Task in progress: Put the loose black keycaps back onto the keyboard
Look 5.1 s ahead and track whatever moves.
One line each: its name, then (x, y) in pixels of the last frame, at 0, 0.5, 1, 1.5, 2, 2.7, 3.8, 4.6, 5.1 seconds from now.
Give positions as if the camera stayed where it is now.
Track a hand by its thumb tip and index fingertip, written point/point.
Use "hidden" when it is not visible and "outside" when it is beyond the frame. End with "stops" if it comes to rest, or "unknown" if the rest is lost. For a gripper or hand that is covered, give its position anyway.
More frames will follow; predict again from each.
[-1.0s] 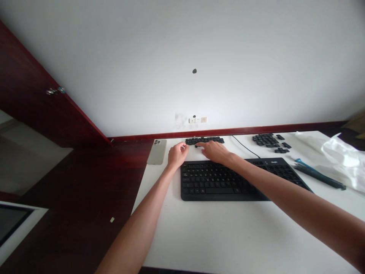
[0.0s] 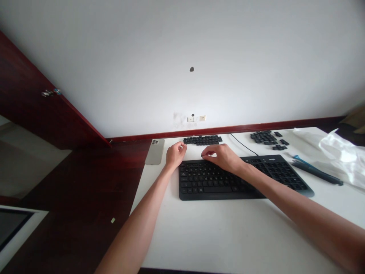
black keycap: (204, 157) (213, 173) (212, 171) (208, 179) (207, 179) (208, 179) (207, 181) (208, 182) (208, 178)
right hand: (204, 156)/(203, 157) (215, 172)/(212, 175) (217, 172)/(211, 172) (211, 179)/(206, 179) (210, 178)/(205, 180) (211, 179)/(206, 179) (212, 181)/(210, 185) (212, 180)/(211, 185) (211, 175)/(208, 177)

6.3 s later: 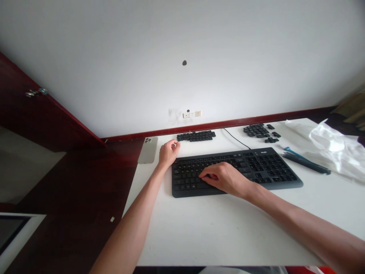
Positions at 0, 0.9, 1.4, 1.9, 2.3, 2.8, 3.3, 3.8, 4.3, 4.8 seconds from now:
black keycap: (191, 141) (192, 140) (189, 146) (194, 147) (212, 157) (210, 159) (207, 164) (205, 175) stops
right hand: (204, 178)/(200, 178) (195, 145)/(192, 138) (195, 147)/(191, 145) (197, 148)/(194, 149) (215, 158)/(213, 158) (213, 161)/(207, 156) (213, 165)/(206, 163) (208, 174)/(204, 174) (206, 174)/(204, 177) (211, 180)/(205, 175)

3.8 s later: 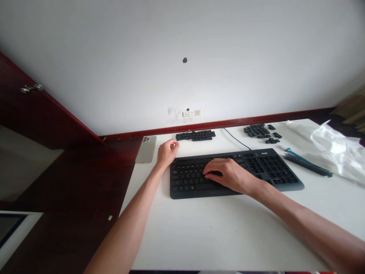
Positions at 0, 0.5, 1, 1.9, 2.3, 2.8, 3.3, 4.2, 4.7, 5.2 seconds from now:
black keycap: (194, 140) (194, 140) (194, 140) (194, 140) (194, 140) (194, 140) (194, 140) (190, 138) (192, 148) (191, 148)
right hand: (207, 175)/(203, 175) (206, 175)/(203, 178) (210, 181)/(204, 176) (217, 180)/(205, 176) (213, 176)/(206, 177) (210, 166)/(202, 166) (192, 136)/(189, 135) (189, 137)/(188, 137) (193, 145)/(192, 146) (196, 141)/(195, 143)

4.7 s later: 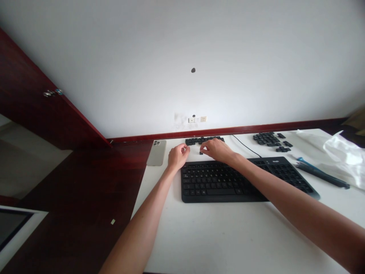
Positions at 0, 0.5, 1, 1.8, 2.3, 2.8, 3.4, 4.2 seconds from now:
black keycap: (201, 153) (201, 153) (202, 154) (199, 146) (199, 143) (202, 145) (198, 145) (203, 149)
right hand: (203, 150)/(201, 151) (206, 146)/(204, 148) (203, 155)/(203, 153) (200, 146)/(199, 147) (199, 145)/(197, 144) (205, 145)/(202, 144) (199, 145)/(199, 148) (207, 149)/(204, 148)

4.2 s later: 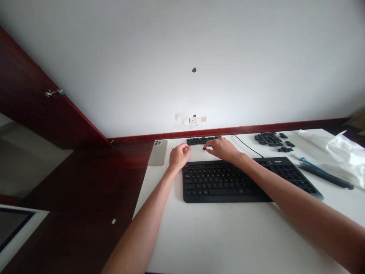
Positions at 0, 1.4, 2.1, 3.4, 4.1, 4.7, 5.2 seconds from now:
black keycap: (205, 148) (229, 174) (224, 181) stops
right hand: (208, 149)/(205, 148) (231, 174)/(228, 176) (226, 179)/(223, 182) (225, 179)/(223, 182) (224, 179)/(219, 180) stops

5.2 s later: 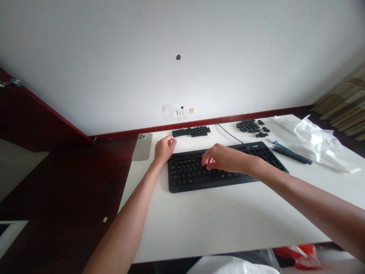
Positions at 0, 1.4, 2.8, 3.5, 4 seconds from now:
black keycap: (193, 135) (193, 135) (195, 135) (196, 137) (202, 144)
right hand: (208, 167)/(203, 168) (208, 168)/(206, 164) (205, 144)/(194, 132) (197, 141)/(194, 138) (207, 142)/(200, 145)

